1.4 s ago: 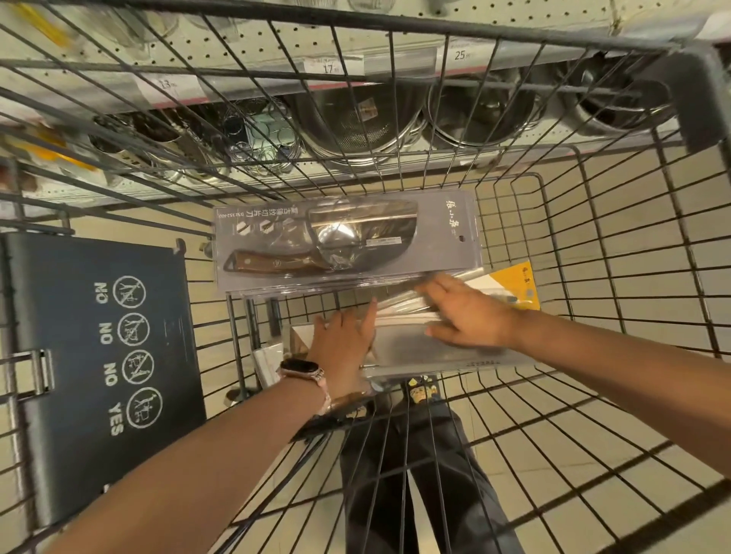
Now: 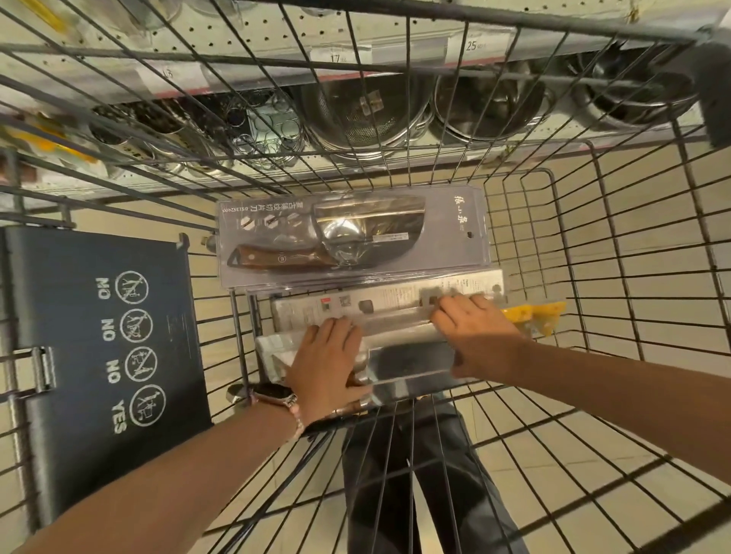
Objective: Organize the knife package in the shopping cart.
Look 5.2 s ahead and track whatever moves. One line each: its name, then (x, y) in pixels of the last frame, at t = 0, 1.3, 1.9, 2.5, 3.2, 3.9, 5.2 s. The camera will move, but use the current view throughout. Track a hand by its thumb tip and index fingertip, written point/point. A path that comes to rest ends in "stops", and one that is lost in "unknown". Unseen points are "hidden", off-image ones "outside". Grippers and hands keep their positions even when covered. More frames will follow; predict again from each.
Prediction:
yellow and white chef knife package: (411, 366) (402, 384) (396, 396) (400, 392) stops
yellow and white chef knife package: (405, 331) (390, 344) (381, 338) (382, 344) (387, 333) (386, 342) (391, 356)
left hand: (376, 391)/(361, 332) (351, 390)/(371, 367) (345, 416)/(350, 399) (356, 403)/(368, 386) (358, 400)/(371, 385) (361, 396)/(374, 374) (355, 391)/(368, 372)
right hand: (462, 380)/(444, 325) (422, 318)/(418, 324) (407, 372)/(409, 374) (422, 334)/(415, 301) (457, 328)/(397, 303) (428, 326)/(398, 303) (439, 323)/(423, 282)

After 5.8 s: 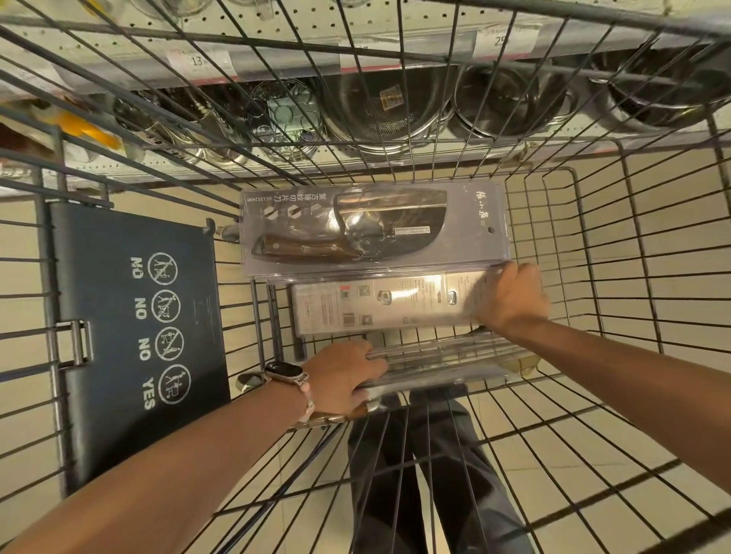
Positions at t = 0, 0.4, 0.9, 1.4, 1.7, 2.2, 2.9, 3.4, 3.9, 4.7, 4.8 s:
yellow and white chef knife package: (411, 380) (411, 379) (410, 385) (411, 385) (412, 391) (416, 383) (415, 385) (412, 366) (408, 366) (412, 384) (411, 385)
yellow and white chef knife package: (405, 300) (405, 309) (405, 333) (404, 339) (403, 325) (399, 311) (404, 328) (404, 305) (400, 289) (398, 316) (399, 311)
yellow and white chef knife package: (409, 352) (409, 354) (408, 357) (409, 358) (409, 368) (413, 354) (411, 345) (407, 324) (403, 315) (402, 340) (402, 336)
left hand: (373, 389)/(379, 373) (372, 388)/(379, 370) (370, 391)/(382, 371) (370, 392)/(385, 369) (370, 391)/(384, 369) (369, 391)/(380, 370) (366, 382)/(370, 371) (359, 349)/(364, 340) (367, 349)/(364, 276) (371, 371)/(369, 320) (370, 370)/(367, 317)
right hand: (475, 296)/(512, 266) (500, 298)/(508, 281) (462, 330)/(482, 335) (462, 351)/(465, 339) (469, 362)/(466, 324) (470, 298)/(452, 292) (470, 318)/(452, 324) (450, 305)/(444, 297) (427, 344)/(434, 278) (430, 356)/(427, 308) (427, 359)/(413, 311)

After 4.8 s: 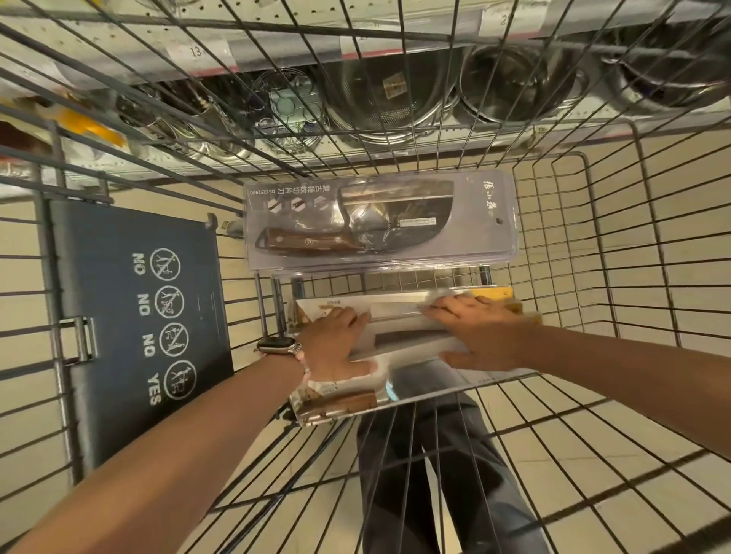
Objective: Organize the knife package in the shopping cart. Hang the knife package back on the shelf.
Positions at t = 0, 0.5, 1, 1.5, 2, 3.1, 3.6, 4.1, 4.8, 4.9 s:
yellow and white chef knife package: (418, 377) (415, 370) (416, 369) (420, 370) (436, 320) (344, 297) (322, 288) (323, 284) (323, 283) (322, 276)
yellow and white chef knife package: hidden hidden hidden hidden (390, 383) (390, 383) (363, 385) (373, 379) (471, 352) (478, 347)
yellow and white chef knife package: (405, 303) (402, 298) (403, 298) (403, 298) hidden hidden (447, 294) stops
yellow and white chef knife package: (409, 328) (398, 326) (397, 325) (353, 354) stops
left hand: (377, 363)/(373, 309) (357, 325)/(362, 321) (351, 333)/(351, 325) (332, 313)/(329, 329) (279, 255)/(264, 264) (336, 310)/(333, 277) (323, 304)/(315, 272) (320, 302)/(319, 270) (320, 309)/(324, 269) (317, 305)/(319, 265)
right hand: (434, 351)/(419, 302) (414, 365)/(404, 332) (420, 361)/(412, 341) (427, 363)/(411, 349) (456, 316)/(441, 295) (437, 330)/(420, 323) (432, 313)/(427, 308) (466, 338)/(462, 341) (498, 373)/(465, 377) (503, 375)/(471, 371)

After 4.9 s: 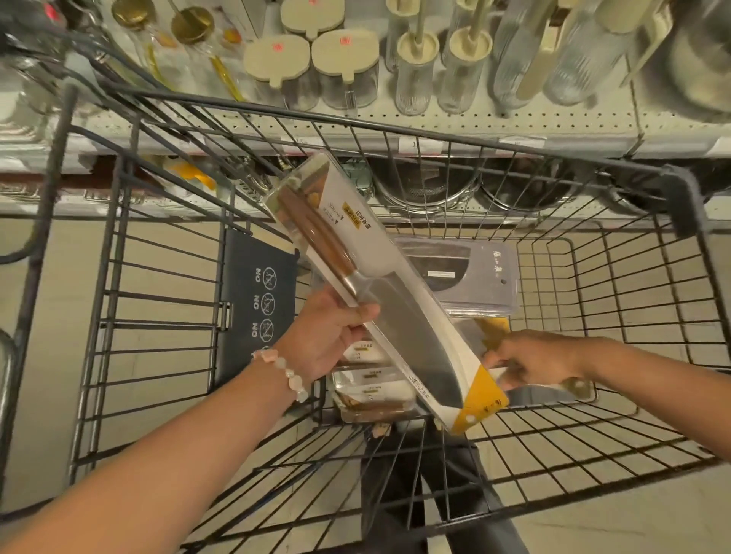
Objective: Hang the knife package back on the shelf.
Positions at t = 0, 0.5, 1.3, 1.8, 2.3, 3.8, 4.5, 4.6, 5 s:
yellow and white chef knife package: (384, 295) (387, 264) (440, 61) hidden hidden hidden hidden hidden hidden
yellow and white chef knife package: (480, 354) (506, 341) hidden hidden hidden hidden hidden hidden hidden
left hand: (379, 312)/(382, 288) (381, 283)/(388, 241) (379, 144)/(371, 26) unknown
right hand: (497, 387)/(474, 383) (514, 321)/(488, 306) unknown

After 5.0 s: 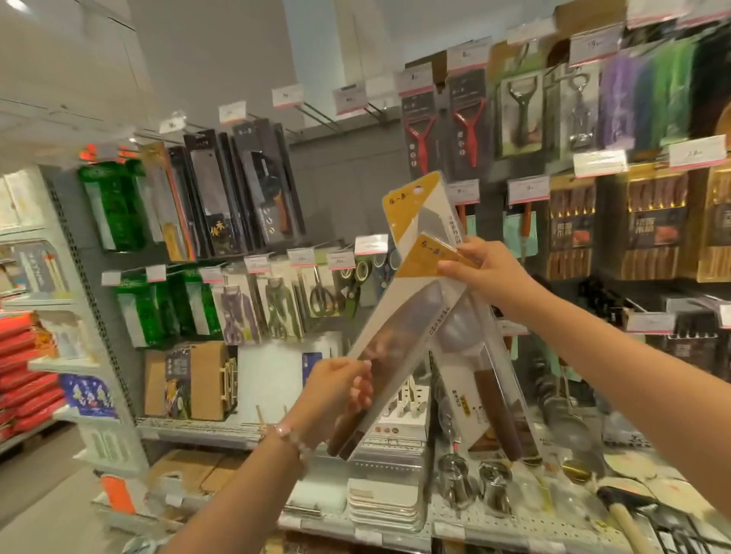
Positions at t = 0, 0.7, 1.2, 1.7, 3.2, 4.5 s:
yellow and white chef knife package: (394, 343) (394, 284) (381, 251) (334, 224) (346, 188) (346, 182)
yellow and white chef knife package: (463, 322) (440, 246) (419, 228) (385, 214) (384, 185) (373, 176)
left hand: (369, 367)/(373, 380) (398, 269)/(405, 257) (375, 227)/(381, 212) (328, 189)/(331, 182) (334, 152)/(337, 148) (331, 145)/(335, 142)
right hand: (433, 261)/(426, 257) (418, 207)/(412, 209) (421, 176)/(408, 179) (383, 176)/(385, 145) (376, 152)/(379, 139) (367, 142)/(365, 134)

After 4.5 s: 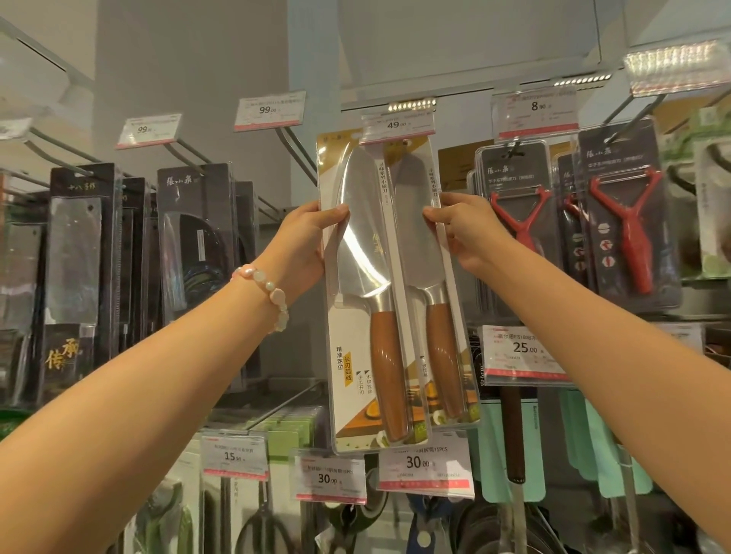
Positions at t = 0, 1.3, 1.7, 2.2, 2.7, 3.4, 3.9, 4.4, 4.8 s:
yellow and white chef knife package: (368, 291) (375, 305) (388, 309) (422, 314) (442, 302) (419, 288) (423, 290) (428, 294) (421, 288)
yellow and white chef knife package: (428, 286) (425, 290) (414, 228) (414, 228) (414, 228) hidden hidden hidden hidden
left hand: (349, 207)/(356, 203) (355, 226)/(359, 221) (363, 231)/(364, 228) (388, 208)/(381, 208) (367, 136)/(372, 140) (361, 132)/(369, 139) (361, 132)/(371, 138) (359, 131)/(369, 136) (359, 127)/(375, 141)
right hand: (425, 213)/(418, 201) (426, 249)/(434, 242) (384, 257)/(380, 267) (418, 281)/(411, 266) (437, 279)/(430, 260) (416, 266)/(406, 251) (422, 264)/(413, 249) (425, 261)/(417, 249) (419, 259)/(419, 252)

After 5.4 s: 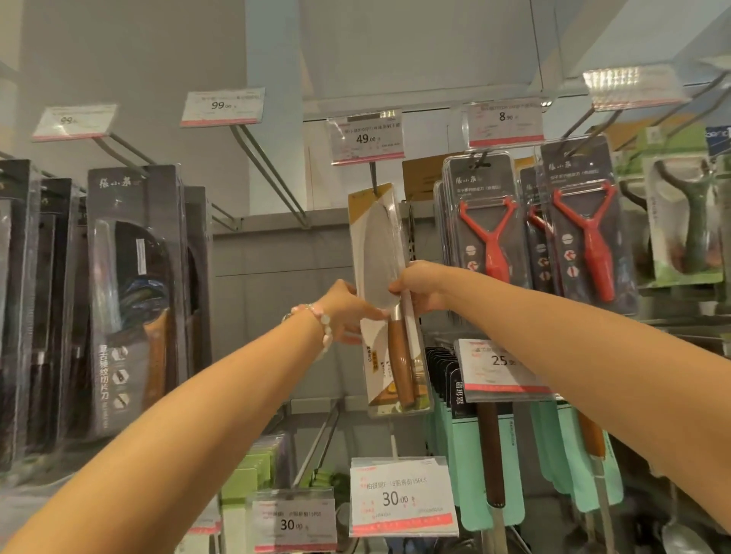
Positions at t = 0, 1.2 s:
left hand: (389, 317)/(365, 299) (382, 268)/(374, 267)
right hand: (388, 290)/(388, 286) (409, 262)/(406, 246)

